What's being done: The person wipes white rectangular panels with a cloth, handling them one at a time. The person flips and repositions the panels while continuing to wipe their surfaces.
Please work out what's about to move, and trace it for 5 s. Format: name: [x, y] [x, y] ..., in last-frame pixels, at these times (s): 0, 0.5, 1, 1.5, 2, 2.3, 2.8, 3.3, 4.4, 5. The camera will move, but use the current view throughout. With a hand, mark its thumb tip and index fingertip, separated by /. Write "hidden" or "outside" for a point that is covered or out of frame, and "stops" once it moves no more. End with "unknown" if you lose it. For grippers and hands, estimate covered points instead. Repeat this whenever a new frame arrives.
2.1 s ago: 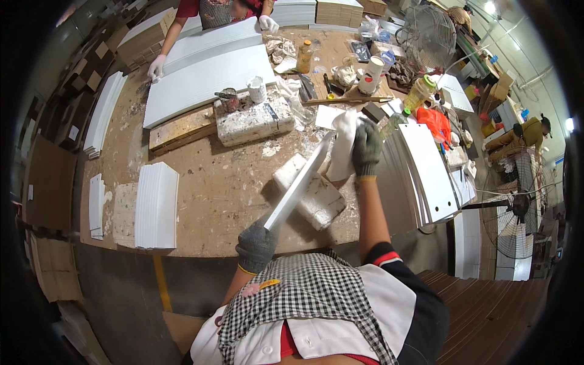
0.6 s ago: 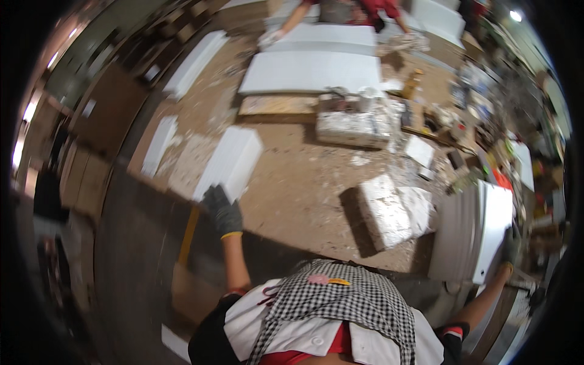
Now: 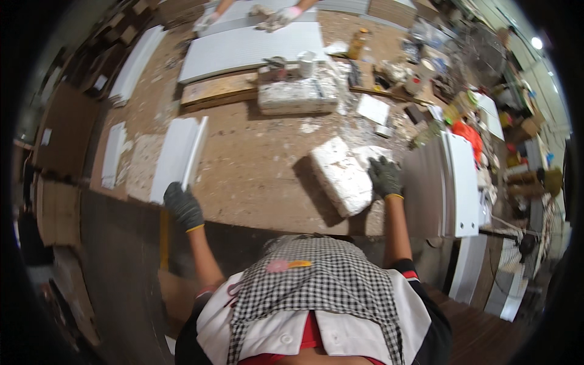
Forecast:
white wiping cloth: [370, 159] [324, 180] [359, 137] [361, 150] [309, 189] [354, 129] [311, 229] [375, 149] [385, 174] [385, 174]
white rectangular panel: [194, 153] [336, 183] [332, 179] [327, 185] [336, 167] [329, 178] [330, 170] [344, 189] [467, 175] [463, 187]
left hand: [188, 187]/[179, 185] [309, 202]/[310, 193] [299, 194]/[308, 189] [308, 207]/[308, 196] [331, 223]/[337, 215] [311, 214]/[313, 200] [280, 186]/[296, 182] [318, 212]/[318, 200] [225, 199]/[201, 187] [214, 202]/[180, 186]
right hand: [371, 172]/[372, 159] [342, 194]/[342, 168] [362, 129]/[367, 125] [367, 141]/[372, 134] [312, 187]/[313, 166] [353, 115]/[355, 116] [321, 241]/[315, 228] [383, 142]/[387, 136] [484, 180]/[485, 173] [411, 175]/[413, 164]

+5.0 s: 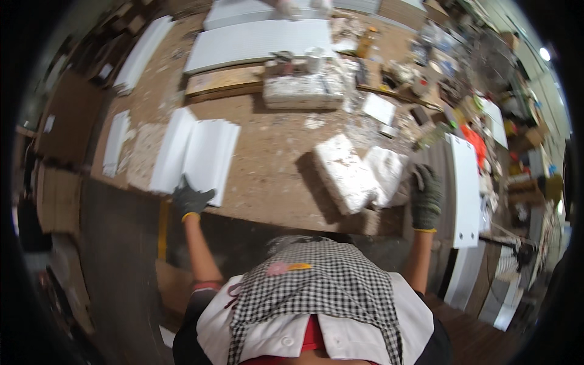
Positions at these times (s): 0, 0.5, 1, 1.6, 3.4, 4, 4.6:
white wiping cloth: [387, 173] [380, 170] [334, 164] [312, 204] [319, 179] [373, 168] [400, 182]
white rectangular panel: [208, 160] [297, 140] [354, 170] [343, 171] [343, 169] [342, 189] [410, 158]
left hand: [214, 194]/[182, 176] [278, 197]/[269, 168] [335, 205]/[323, 172] [297, 182]/[306, 178] [277, 180]/[299, 179] [320, 201]/[324, 191] [376, 213]/[390, 210]
right hand: [413, 176]/[416, 165] [387, 170]/[393, 158] [345, 159]/[349, 145] [310, 223]/[308, 206] [314, 192]/[319, 173] [377, 160]/[387, 149] [399, 213]/[405, 188]

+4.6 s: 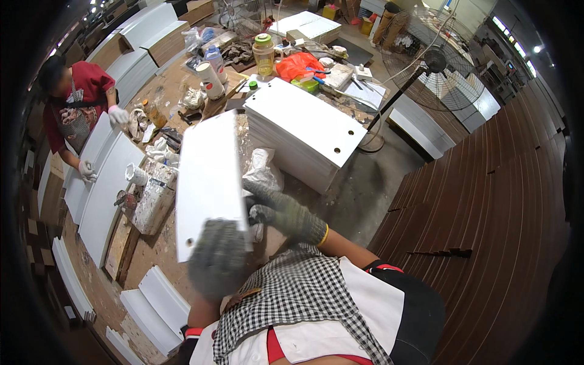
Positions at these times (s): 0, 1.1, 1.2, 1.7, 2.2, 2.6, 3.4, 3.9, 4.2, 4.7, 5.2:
white wiping cloth: [263, 172] [263, 172] [263, 172] [263, 172] [263, 172] [263, 172] [265, 174] [243, 190] [217, 222] [209, 230] [217, 220]
white rectangular panel: [210, 182] [313, 121] [306, 114] [303, 117] [293, 110] stops
white rectangular panel: [166, 299] [166, 299] [166, 299] [166, 299] [166, 299] [166, 299] [170, 298] [208, 221] [221, 210] [226, 216] [218, 220]
left hand: [233, 245]/[237, 233] [260, 103]/[263, 89] [257, 99]/[260, 88] [241, 97]/[248, 90] [333, 161]/[333, 153] [277, 190]/[270, 169] [197, 312]/[170, 320] [236, 254]/[197, 252] [239, 235]/[209, 233] [234, 249]/[214, 243] [221, 248]/[215, 243]
right hand: [256, 217]/[246, 192] [374, 142]/[376, 127] [361, 139]/[364, 124] [354, 147]/[364, 131] [341, 113]/[332, 100] [380, 63]/[362, 57] [263, 184]/[251, 168] [247, 176]/[236, 161] [215, 210]/[206, 202] [207, 230]/[201, 211] [234, 215]/[217, 204]

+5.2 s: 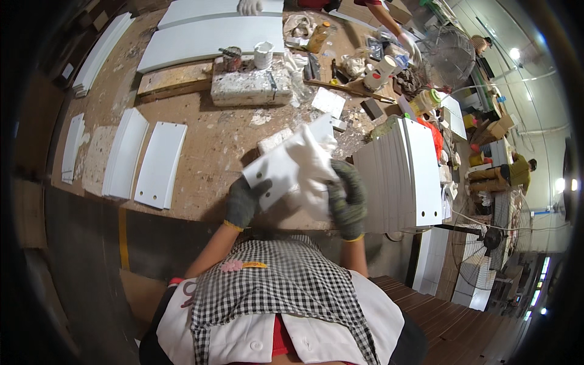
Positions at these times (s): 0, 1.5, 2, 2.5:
white wiping cloth: [308, 169] [262, 224] [313, 148] [352, 170]
white rectangular panel: [287, 162] [288, 166] [286, 182] [298, 158]
left hand: [266, 183]/[264, 174] [276, 211]/[276, 196] [261, 203]/[261, 190] [275, 210]/[289, 195]
right hand: [327, 183]/[331, 163] [277, 235]/[271, 223] [327, 148]/[333, 137] [330, 176]/[330, 158]

